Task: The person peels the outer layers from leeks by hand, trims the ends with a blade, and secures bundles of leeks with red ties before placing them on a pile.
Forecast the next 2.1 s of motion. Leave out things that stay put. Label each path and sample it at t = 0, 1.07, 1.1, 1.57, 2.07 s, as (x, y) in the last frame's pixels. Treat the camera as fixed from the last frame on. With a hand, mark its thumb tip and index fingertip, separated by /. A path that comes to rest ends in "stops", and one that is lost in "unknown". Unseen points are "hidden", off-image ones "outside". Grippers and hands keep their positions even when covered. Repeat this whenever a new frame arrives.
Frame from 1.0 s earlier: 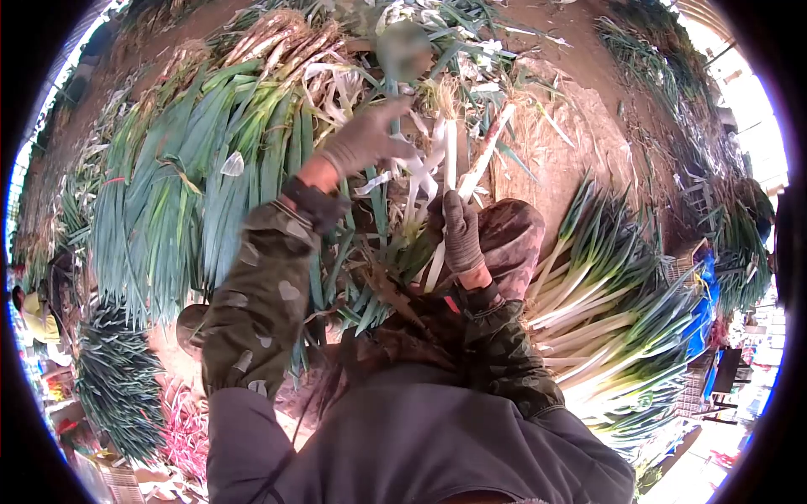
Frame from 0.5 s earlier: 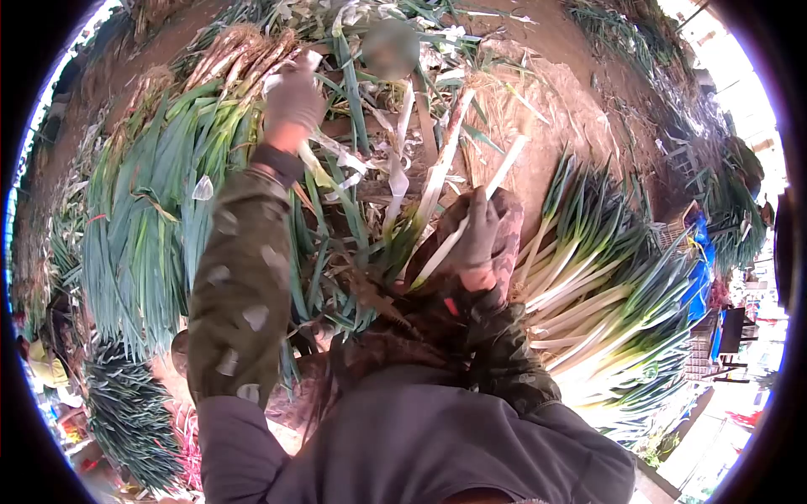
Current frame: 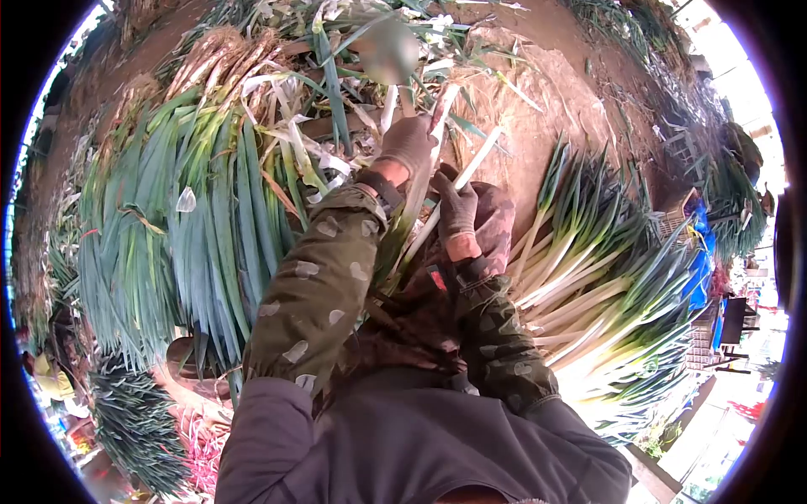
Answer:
peeled white leek: (449, 195) (444, 171) (442, 168) (423, 152) hidden
thick leek with green leaves: (419, 176) (422, 184) (420, 187) (377, 193) hidden
left hand: (431, 131)/(425, 127) (350, 97)/(337, 36) (372, 137)/(364, 77) (426, 196)/(423, 165) unknown
right hand: (438, 175)/(439, 168) (422, 161)/(414, 161) (423, 149)/(413, 151) (412, 59)/(399, 53) unknown

